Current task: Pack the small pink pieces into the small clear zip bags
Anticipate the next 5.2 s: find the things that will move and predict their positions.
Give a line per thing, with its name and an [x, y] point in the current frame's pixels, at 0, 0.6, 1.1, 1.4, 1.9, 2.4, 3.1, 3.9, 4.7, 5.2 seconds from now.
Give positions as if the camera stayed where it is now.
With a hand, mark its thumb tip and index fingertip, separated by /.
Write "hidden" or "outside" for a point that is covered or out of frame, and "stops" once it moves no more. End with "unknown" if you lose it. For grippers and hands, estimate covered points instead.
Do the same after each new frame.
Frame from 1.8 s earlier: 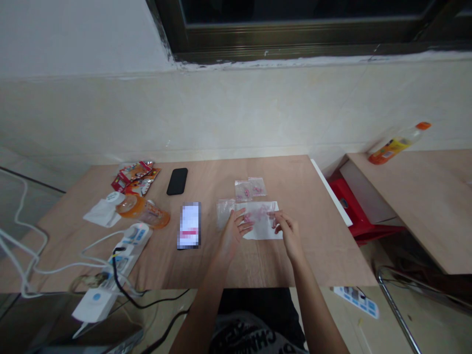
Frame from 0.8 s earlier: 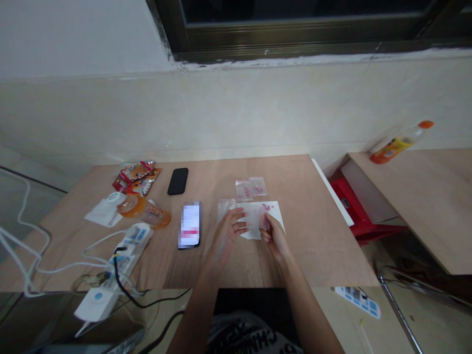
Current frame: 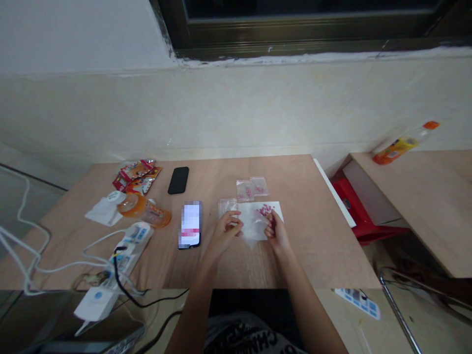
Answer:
small clear zip bag: [252, 222] [233, 213] [228, 211] [228, 211] [229, 208] hidden hidden [229, 211] stops
left hand: [244, 224]/[240, 216] [227, 220]/[224, 209] [221, 218]/[218, 209] [223, 219]/[220, 212] [232, 213]/[231, 203] [239, 213]/[236, 201] [240, 214]/[236, 201] [250, 205]/[249, 195] [269, 200]/[266, 191] [271, 203]/[268, 194]
right hand: [273, 207]/[273, 220] [284, 194]/[280, 207] [280, 196]/[277, 209] [279, 196]/[277, 208] [278, 195]/[275, 208] [279, 195]/[275, 208] [279, 195]/[275, 208] [280, 196]/[273, 206] [288, 198]/[274, 203] [288, 198]/[274, 203]

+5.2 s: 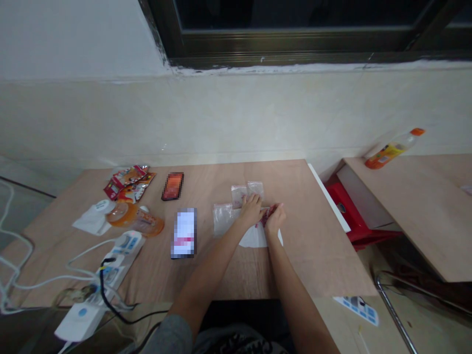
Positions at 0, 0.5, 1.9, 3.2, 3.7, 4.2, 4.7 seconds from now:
small clear zip bag: [249, 196] [250, 198] [240, 223] [247, 241] [251, 237] [245, 237] [239, 241]
left hand: [266, 209]/[263, 199] [267, 209]/[264, 201] [227, 220]/[224, 206] [245, 238]/[247, 245] [243, 238]/[245, 245] [237, 238]/[241, 228] [233, 241]/[234, 225]
right hand: [283, 204]/[270, 208] [283, 204]/[270, 208] [251, 228]/[251, 231] [248, 242]/[249, 248] [256, 230]/[257, 232] [256, 234]/[250, 234] [250, 236]/[246, 243]

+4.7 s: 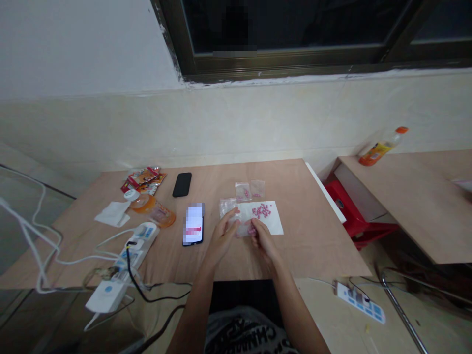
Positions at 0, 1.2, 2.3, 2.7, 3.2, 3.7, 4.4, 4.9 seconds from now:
small clear zip bag: [243, 225] [235, 214] [229, 209] [230, 207] hidden hidden hidden hidden
left hand: [238, 221]/[238, 210] [228, 219]/[229, 214] [225, 220]/[223, 215] [238, 207]/[235, 197] [238, 210]/[235, 199] unknown
right hand: [252, 219]/[249, 227] [268, 208]/[267, 221] [278, 195]/[274, 206] [277, 194]/[272, 205] [276, 195]/[271, 205] [274, 194]/[271, 204] [277, 192]/[273, 195] unknown

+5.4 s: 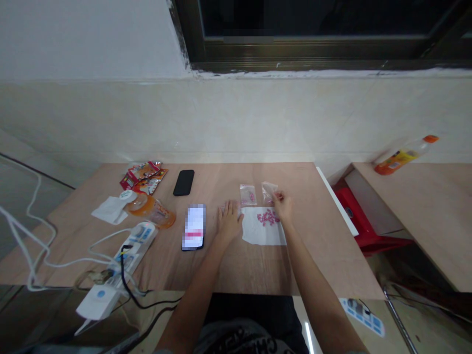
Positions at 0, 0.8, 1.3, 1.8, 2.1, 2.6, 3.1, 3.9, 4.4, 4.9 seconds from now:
small clear zip bag: [270, 194] [275, 212] [264, 226] [265, 234] [264, 235] [262, 234] [257, 234] [260, 237] stops
left hand: [242, 215]/[238, 203] [244, 209]/[243, 203] [261, 225]/[260, 229] [269, 236]/[265, 236] [267, 236]/[265, 238] [264, 233]/[260, 232] [255, 230]/[256, 231] [264, 242]/[259, 242] [265, 246]/[259, 243] [260, 234]/[261, 236]
right hand: [275, 194]/[275, 197] [283, 216]/[282, 217] [274, 225]/[273, 225] [265, 229]/[264, 239] [266, 230]/[264, 239] [262, 231]/[259, 237] [259, 233]/[253, 231] [262, 237]/[260, 245] [262, 241]/[259, 248] [261, 236]/[259, 244]

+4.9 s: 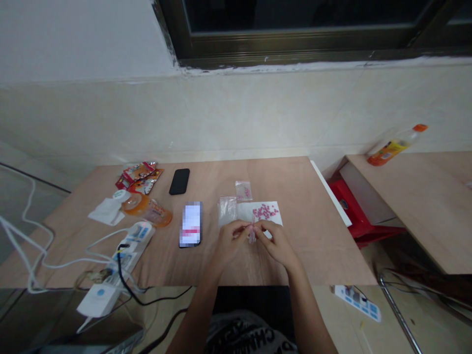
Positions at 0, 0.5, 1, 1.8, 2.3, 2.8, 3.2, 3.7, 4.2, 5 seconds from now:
left hand: [252, 227]/[254, 229] [250, 229]/[251, 235] [251, 229]/[253, 233] [246, 233]/[249, 236] [245, 232]/[248, 235] [249, 226]/[248, 230] [249, 225]/[249, 227] [253, 232]/[250, 235] stops
right hand: [254, 229]/[253, 237] [254, 232]/[255, 239] [254, 232]/[255, 238] [254, 236]/[252, 239] [253, 234]/[252, 238] [252, 228]/[244, 226] [252, 227]/[245, 224] [249, 228]/[247, 230] stops

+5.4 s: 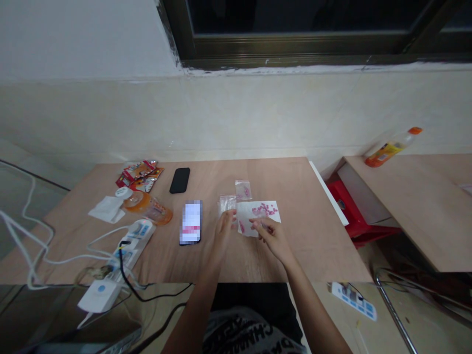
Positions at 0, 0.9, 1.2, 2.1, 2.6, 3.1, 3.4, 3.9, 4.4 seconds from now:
small clear zip bag: [246, 222] [245, 225] [245, 225] [240, 227] [239, 225] [224, 213] [226, 208] stops
left hand: [233, 213]/[238, 214] [234, 223]/[235, 219] [223, 220]/[225, 214] [235, 227]/[236, 214] [230, 224]/[232, 214] [229, 218]/[230, 208] [238, 224]/[230, 206] [236, 229]/[229, 213] [236, 226]/[229, 215]
right hand: [253, 223]/[248, 224] [254, 222]/[247, 222] [253, 222]/[247, 222] [244, 224]/[242, 232] [248, 220]/[250, 232] [261, 199]/[264, 211] [263, 203]/[265, 208] stops

